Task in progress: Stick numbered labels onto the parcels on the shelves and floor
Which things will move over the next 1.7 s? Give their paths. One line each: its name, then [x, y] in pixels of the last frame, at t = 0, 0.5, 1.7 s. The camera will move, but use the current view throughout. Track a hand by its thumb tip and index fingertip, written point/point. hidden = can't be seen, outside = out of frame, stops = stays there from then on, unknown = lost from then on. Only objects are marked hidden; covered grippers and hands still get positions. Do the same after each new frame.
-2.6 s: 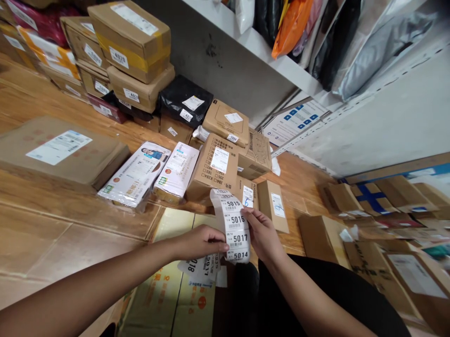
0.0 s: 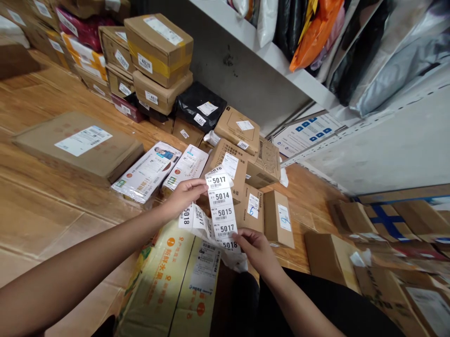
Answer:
white label numbered 5014: [221, 198] [222, 216] [225, 251]
left hand: [209, 187]/[211, 188] [215, 198]/[217, 187] [215, 194]/[216, 181]
right hand: [230, 232]/[230, 242] [228, 246]/[228, 257] [237, 273]/[231, 267]

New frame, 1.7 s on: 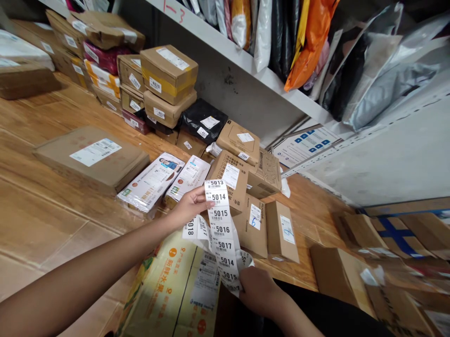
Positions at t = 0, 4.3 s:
long strip of numbered labels: [222, 230] [219, 248]
white label numbered 5014: [226, 263] [234, 277]
left hand: [217, 204]/[218, 191] [210, 231]/[207, 243]
right hand: [239, 288]/[233, 281] [273, 262]/[278, 269]

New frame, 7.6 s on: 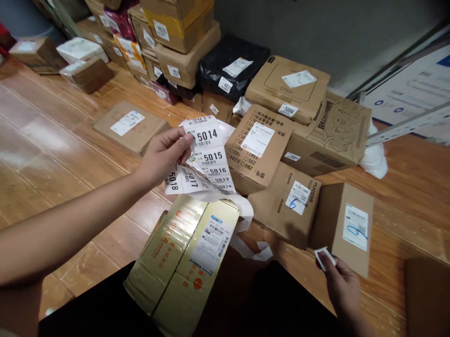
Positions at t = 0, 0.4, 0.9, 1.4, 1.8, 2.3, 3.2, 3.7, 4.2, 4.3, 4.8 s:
long strip of numbered labels: [207, 164] [205, 187] [213, 206] [224, 233] [225, 239] [224, 238] [224, 228] [229, 224] [228, 222] [230, 220] [234, 226]
white label numbered 5012: [317, 260] [301, 259] hidden hidden hidden hidden [235, 246] [237, 239] [258, 240] [262, 240] [268, 249]
left hand: [195, 136]/[191, 151] [206, 182]/[203, 187] [208, 216]/[214, 218] [216, 261]/[230, 259] [219, 269]/[227, 263] [226, 246]/[229, 245] [224, 264]/[227, 261] [225, 244]/[225, 256] [223, 244]/[223, 251] [227, 244]/[225, 248] [229, 254]/[235, 255]

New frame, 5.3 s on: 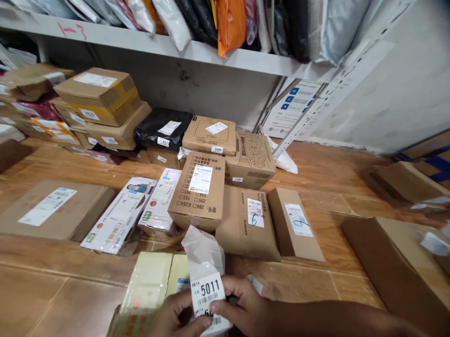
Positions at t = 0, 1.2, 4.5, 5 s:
left hand: [210, 319]/[218, 307] [203, 330]/[223, 326] unknown
right hand: [211, 308]/[204, 306] [211, 313]/[202, 324] unknown

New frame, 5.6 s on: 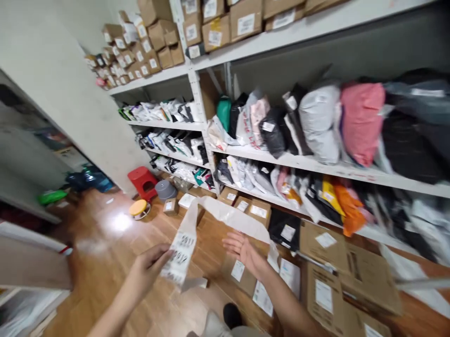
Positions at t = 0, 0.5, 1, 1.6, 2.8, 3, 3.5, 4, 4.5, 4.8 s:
long strip of numbered labels: [184, 243] [173, 205] [156, 177] [158, 154] [143, 140] [143, 140] [150, 136] [146, 122] [159, 104] [164, 100]
white label numbered 5012: [180, 258] [172, 188] [159, 167] hidden hidden hidden hidden hidden hidden hidden
white label numbered 5014: hidden hidden hidden hidden [143, 131] [144, 130] [147, 132] [142, 117] [154, 88] [158, 81]
left hand: [172, 254]/[174, 256] [167, 191]/[170, 185] [157, 174]/[161, 167] [156, 144]/[160, 146] [145, 131]/[153, 127] [144, 130]/[153, 128] [149, 133]/[154, 134] unknown
right hand: [244, 237]/[228, 235] [172, 190]/[171, 193] [158, 163]/[160, 168] [156, 151]/[160, 151] [147, 130]/[155, 128] [147, 129]/[153, 129] [152, 133]/[152, 132] [149, 118]/[147, 118] [157, 85]/[159, 86] [161, 77]/[161, 79]

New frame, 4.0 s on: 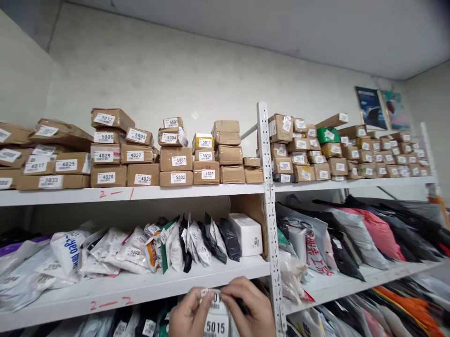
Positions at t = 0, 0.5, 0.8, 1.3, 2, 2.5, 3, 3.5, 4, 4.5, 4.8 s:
long strip of numbered labels: [216, 320] [240, 239] [241, 228] [242, 213] [233, 225] [234, 230] [231, 235] [229, 237] [225, 239] [228, 239] [233, 236]
white label numbered 5014: [213, 300] [237, 207] [237, 196] [233, 187] [230, 205] [233, 205] [232, 202] [229, 198] [232, 176] [238, 176] [238, 176]
right hand: [224, 295]/[218, 295] [237, 203]/[236, 204] [237, 192]/[235, 194] [235, 183]/[232, 184] [234, 194]/[233, 190] [232, 203]/[231, 199] [236, 200]/[234, 201] [231, 196]/[229, 197] [235, 173]/[232, 167] [231, 210]/[230, 204] [233, 198]/[233, 196]

